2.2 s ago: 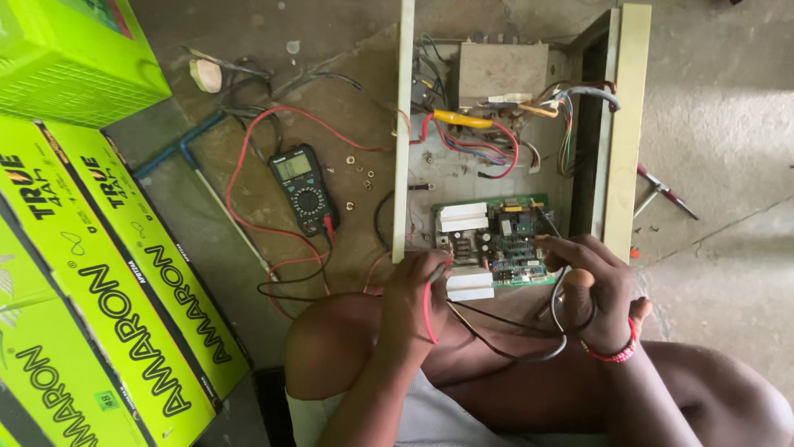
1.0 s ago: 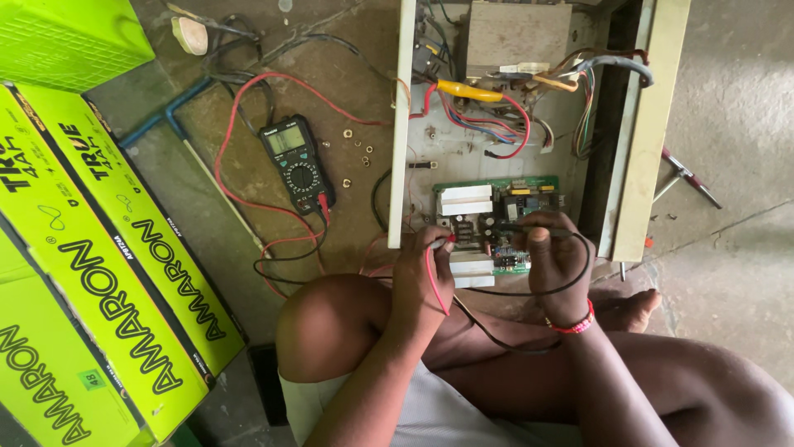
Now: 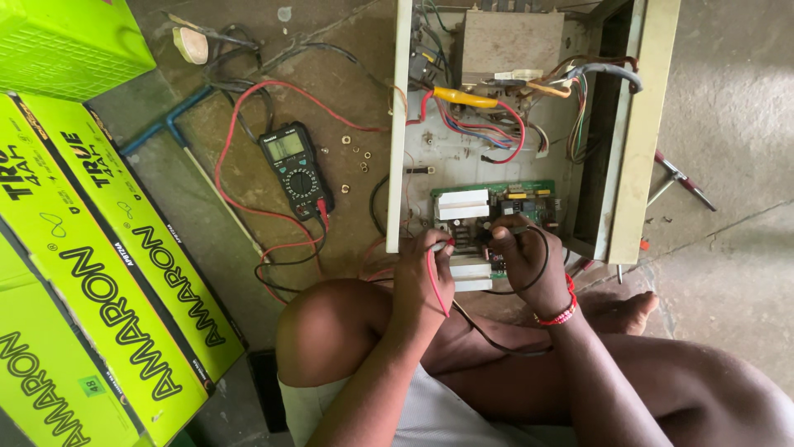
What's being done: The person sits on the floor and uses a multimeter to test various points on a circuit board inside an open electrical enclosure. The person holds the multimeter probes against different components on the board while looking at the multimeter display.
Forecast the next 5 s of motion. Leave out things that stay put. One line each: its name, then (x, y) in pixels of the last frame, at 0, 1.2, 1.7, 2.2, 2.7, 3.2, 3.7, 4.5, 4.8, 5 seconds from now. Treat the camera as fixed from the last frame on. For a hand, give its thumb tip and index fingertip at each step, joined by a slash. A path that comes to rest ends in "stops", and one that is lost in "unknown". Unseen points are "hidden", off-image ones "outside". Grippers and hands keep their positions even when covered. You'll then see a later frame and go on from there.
right hand: (493, 228)/(497, 242) (490, 222)/(486, 227) (491, 220)/(489, 221) (487, 220)/(488, 220) (489, 218)/(489, 222) (499, 224)/(494, 228) (487, 223)/(489, 228) (486, 226)/(490, 235) (487, 228)/(489, 244) (486, 229)/(488, 244)

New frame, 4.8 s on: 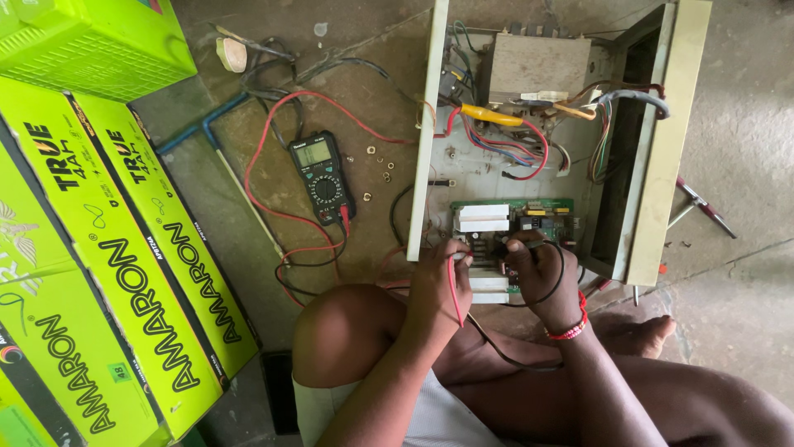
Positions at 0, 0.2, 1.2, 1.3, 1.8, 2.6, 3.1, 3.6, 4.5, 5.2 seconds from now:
right hand: (511, 242)/(511, 258) (510, 243)/(510, 258) (508, 242)/(508, 260) (508, 242)/(507, 261) (511, 238)/(508, 243) (515, 237)/(512, 244) (515, 237)/(513, 245) (515, 237)/(516, 241) (518, 236)/(519, 246) (510, 243)/(511, 250)

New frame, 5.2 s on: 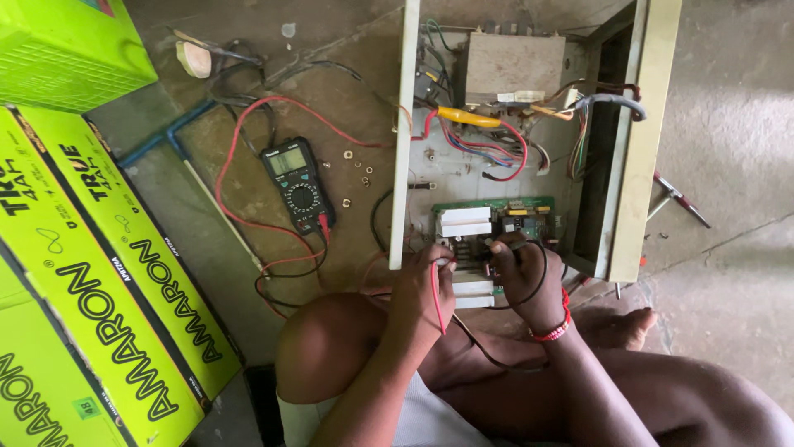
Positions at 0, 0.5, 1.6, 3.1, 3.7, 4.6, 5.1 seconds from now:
black multimeter probe: (499, 248) (495, 250) (494, 249) (493, 243) (495, 240) (540, 232) (577, 223)
right hand: (494, 243)/(495, 249) (491, 242)/(492, 251) (490, 244)/(490, 251) (495, 238)/(493, 240) (493, 236)/(495, 242) (536, 230)/(536, 228) (581, 229)/(584, 217)

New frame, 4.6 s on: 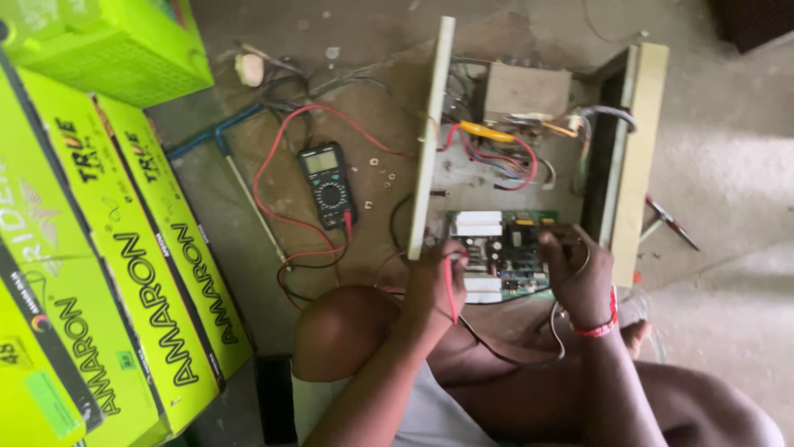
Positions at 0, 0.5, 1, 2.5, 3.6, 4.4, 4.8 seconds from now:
red multimeter probe: (454, 257) (460, 254) (460, 252) (462, 252) (482, 259) stops
black multimeter probe: (550, 240) (584, 228) (537, 253) (524, 253) stops
left hand: (460, 260)/(462, 256) (468, 256)/(466, 247) (465, 255)/(464, 245) (465, 257)/(468, 246) (482, 264)/(489, 251) stops
right hand: (546, 236)/(546, 236) (587, 233)/(590, 224) (527, 254)/(530, 243) (518, 258)/(518, 242) (523, 258)/(524, 245) stops

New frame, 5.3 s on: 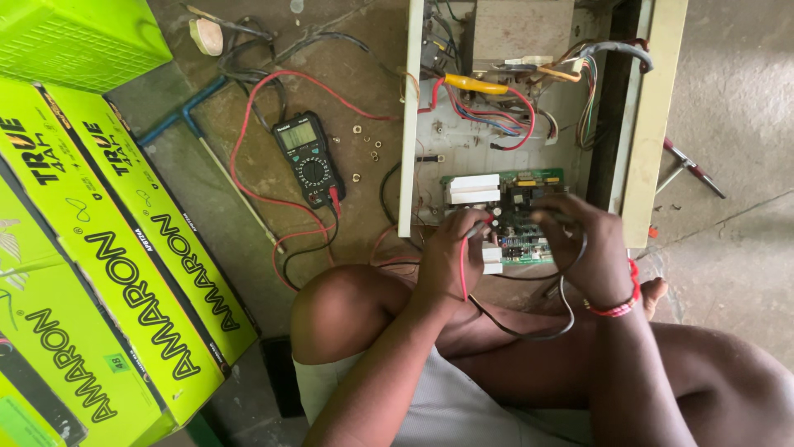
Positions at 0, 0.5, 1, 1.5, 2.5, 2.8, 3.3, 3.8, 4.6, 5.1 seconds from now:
red multimeter probe: (478, 227) (485, 232) (489, 234) (490, 231) (494, 236) (494, 230) (488, 226) stops
black multimeter probe: (543, 215) (558, 233) (554, 232) (579, 235) (559, 277) (552, 270) (547, 263) (540, 261) stops
left hand: (476, 233)/(485, 216) (493, 235)/(494, 224) (497, 239)/(497, 230) (496, 231)/(497, 222) (504, 234)/(503, 226) (503, 230)/(498, 223) (499, 228)/(494, 221) (497, 229)/(496, 220) (492, 231)/(492, 224) (490, 231)/(492, 222)
right hand: (537, 217)/(538, 203) (557, 244)/(556, 223) (555, 241)/(553, 221) (580, 247)/(576, 223) (557, 285)/(554, 271) (555, 283)/(551, 263) (552, 278)/(547, 259) (544, 272)/(540, 252) stops

